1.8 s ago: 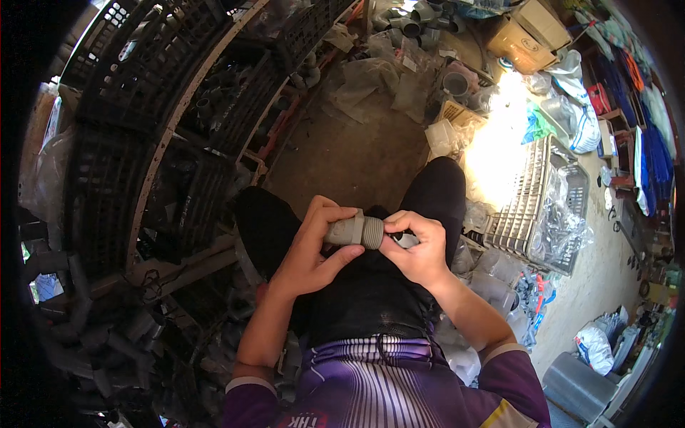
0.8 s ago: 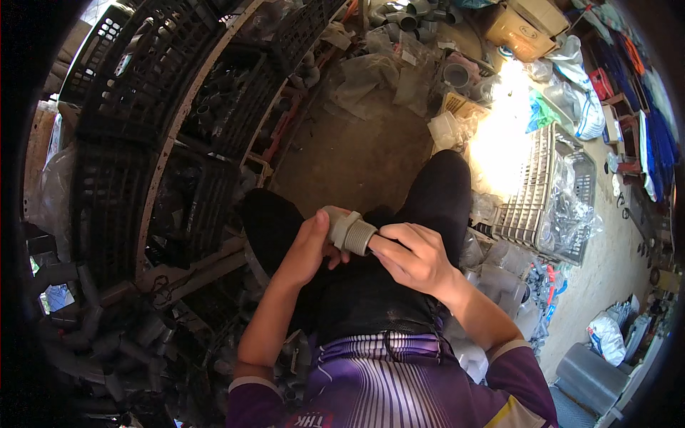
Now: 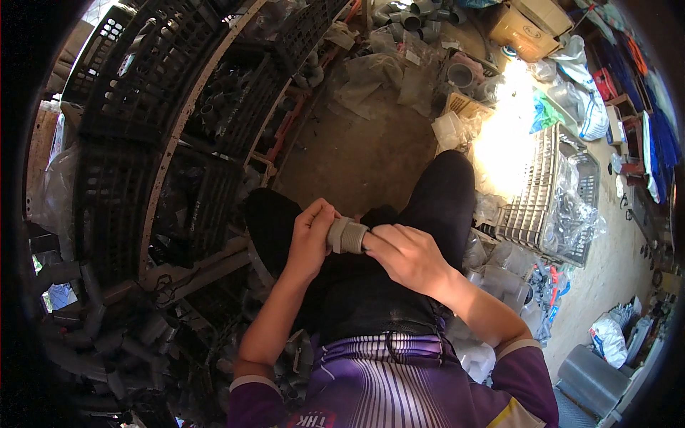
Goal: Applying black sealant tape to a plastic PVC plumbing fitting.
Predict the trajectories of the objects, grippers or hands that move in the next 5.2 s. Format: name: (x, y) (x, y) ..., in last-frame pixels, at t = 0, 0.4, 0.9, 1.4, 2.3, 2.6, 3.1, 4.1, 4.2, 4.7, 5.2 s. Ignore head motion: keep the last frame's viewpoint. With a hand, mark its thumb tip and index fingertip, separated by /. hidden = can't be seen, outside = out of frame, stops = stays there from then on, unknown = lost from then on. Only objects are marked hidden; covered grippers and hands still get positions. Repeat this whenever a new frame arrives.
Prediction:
gray threaded PVC fitting: (345, 235) (343, 235) (336, 228) (331, 219) (358, 228) (364, 230) (348, 223) (376, 247) (369, 247) (363, 237) (352, 233)
black and gray patterned cloth: (371, 238) (380, 256) (377, 253) (422, 214) (385, 227) (366, 200) (423, 188) (378, 213) (377, 214) (381, 206) (372, 227)
left hand: (329, 206)/(339, 220) (325, 215)/(337, 215) (311, 205)/(333, 214) (309, 202)/(332, 220) (327, 215)/(349, 216) (352, 228)/(353, 225) (322, 221)/(335, 213) (367, 243)/(362, 235) (366, 243)/(362, 232) (350, 225)/(348, 231) (348, 213)/(348, 225)
right hand: (373, 256)/(366, 240) (366, 261)/(361, 246) (363, 251)/(355, 236) (447, 199)/(423, 184) (392, 217)/(389, 201) (370, 191)/(366, 185) (449, 163)/(430, 155) (370, 209)/(371, 216) (369, 210)/(370, 211) (369, 211)/(379, 198) (364, 225)/(376, 211)

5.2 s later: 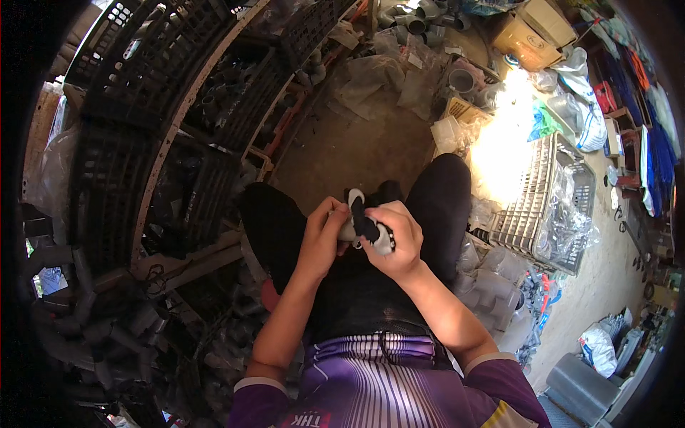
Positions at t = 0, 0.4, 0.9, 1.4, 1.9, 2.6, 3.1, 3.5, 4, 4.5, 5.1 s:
gray threaded PVC fitting: (349, 229) (353, 232) (331, 206) (347, 219) (356, 231) (358, 228) (378, 251) (350, 227) (339, 216) (363, 235) (350, 233)
black and gray patterned cloth: (370, 224) (368, 198) (403, 194) (360, 190) (368, 190) (381, 191) (363, 204) (387, 195) (367, 213) (385, 207) (378, 219)
left hand: (346, 209)/(345, 221) (348, 223)/(338, 224) (309, 195)/(324, 206) (331, 204)/(340, 215) (351, 226)/(348, 221) (349, 221)/(348, 219) (369, 247)/(364, 233) (325, 212)/(342, 219) (319, 203)/(335, 212) (353, 229)/(348, 227) (341, 226)/(342, 225)
right hand: (362, 222)/(376, 207) (360, 198)/(368, 191) (430, 174)/(413, 177) (359, 190)/(365, 183) (366, 185)/(365, 192) (381, 179)/(374, 188) (362, 194)/(362, 204) (399, 179)/(387, 191) (371, 222)/(372, 205) (373, 207)/(381, 200) (367, 225)/(375, 213)

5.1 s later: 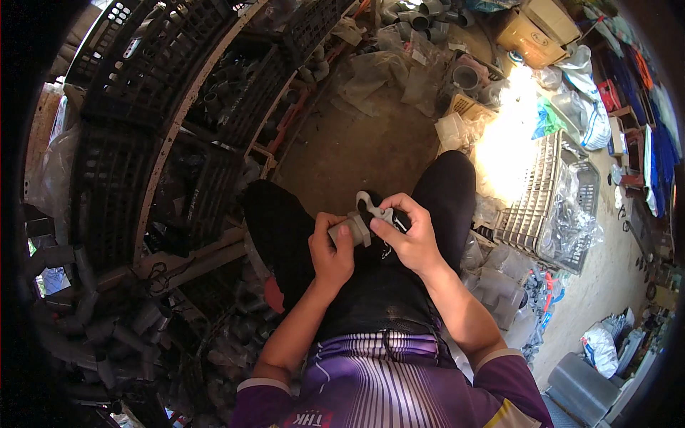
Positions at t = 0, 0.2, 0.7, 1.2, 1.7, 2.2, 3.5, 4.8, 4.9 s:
black and gray patterned cloth: (382, 217) (384, 216) (385, 216) (383, 219) (398, 219) (385, 230) (404, 212) (396, 225) (395, 226)
left hand: (344, 224)/(346, 223) (348, 233)/(347, 227) (353, 236)/(348, 230) (345, 234)/(343, 232) (321, 234)/(330, 228) (326, 233)/(329, 225) (331, 235)/(332, 225) (333, 245)/(328, 229) (334, 245)/(328, 229)
right hand: (371, 224)/(379, 211) (372, 215)/(377, 210) (374, 215)/(379, 211) (372, 222)/(377, 214) (406, 200)/(398, 206) (371, 238)/(379, 226) (414, 203)/(409, 194) (382, 239)/(405, 228) (381, 240)/(403, 229)

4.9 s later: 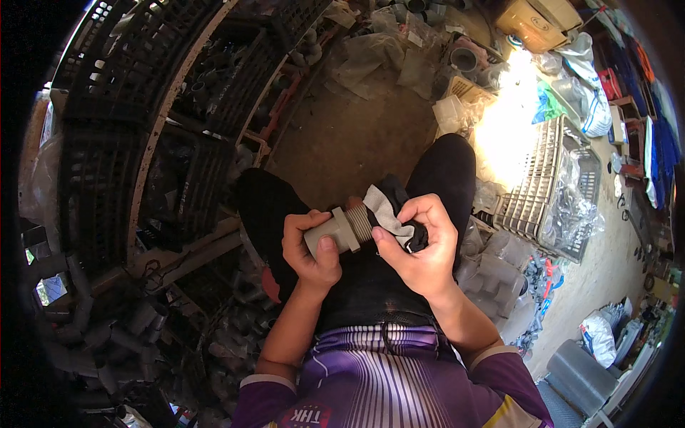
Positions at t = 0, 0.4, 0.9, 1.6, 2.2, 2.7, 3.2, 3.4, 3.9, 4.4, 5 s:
gray threaded PVC fitting: (339, 231) (340, 230) (342, 236) (348, 237) (335, 230) (331, 234) (332, 229) (351, 233) (322, 201) (326, 216) (313, 195)
black and gray patterned cloth: (392, 216) (390, 214) (388, 219) (386, 212) (388, 237) (394, 233) (383, 228) (384, 214) (381, 219) (345, 198) (355, 218)
left hand: (327, 238)/(320, 220) (328, 235)/(323, 218) (339, 240)/(324, 225) (348, 242)/(330, 228) (315, 229)/(317, 219) (302, 231)/(312, 217) (314, 229)/(314, 216) (344, 231)/(331, 219) (282, 186)/(302, 194) (296, 194)/(316, 202) (291, 181)/(316, 194)
right hand: (377, 231)/(401, 219) (379, 228)/(398, 217) (379, 229)/(396, 214) (374, 221)/(389, 210) (380, 245)/(391, 229) (406, 241)/(412, 223) (370, 242)/(371, 212) (374, 223)/(376, 202) (372, 229)/(372, 217) (350, 223)/(343, 202) (351, 233)/(345, 216)

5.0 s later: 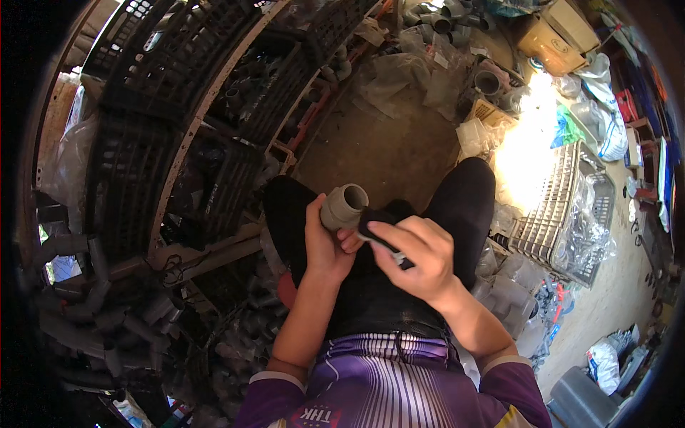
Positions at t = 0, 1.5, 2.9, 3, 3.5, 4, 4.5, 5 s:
gray threaded PVC fitting: (344, 208) (351, 211) (358, 216) (363, 232) (345, 207) (344, 208) (351, 216) (356, 207)
black and gray patterned cloth: (383, 231) (376, 217) (408, 206) (404, 218) (375, 254) (364, 242) (376, 214) (383, 210)
left hand: (324, 193)/(347, 206) (319, 197)/(334, 207) (321, 195)/(342, 205) (340, 213)/(354, 211) (319, 199)/(328, 191) (327, 204)/(328, 195) (350, 201)/(345, 195) (337, 196)/(340, 194)
right hand: (378, 245)/(375, 228) (377, 242)/(365, 223) (404, 211)/(396, 193) (404, 218)/(393, 197) (380, 258)/(366, 242) (377, 250)/(364, 228) (384, 231)/(372, 211) (388, 229)/(375, 206)

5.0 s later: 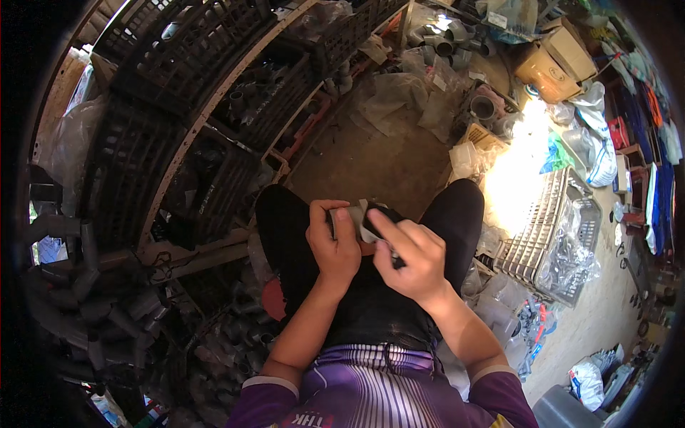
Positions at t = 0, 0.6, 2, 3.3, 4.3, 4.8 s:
gray threaded PVC fitting: (356, 219) (357, 222) (353, 243) (364, 267) (362, 265) (358, 258)
black and gray patterned cloth: (382, 224) (388, 229) (393, 245) (390, 252) (392, 254) (390, 261)
left hand: (339, 207)/(341, 206) (339, 209)/(340, 207) (351, 230)/(348, 234) (364, 264)/(361, 257) (350, 268)/(369, 239) (347, 268)/(361, 229)
right hand: (385, 242)/(376, 219) (388, 243)/(384, 221) (381, 253)/(381, 244) (373, 250)/(379, 244) (375, 247)/(383, 250) (372, 260)/(385, 255)

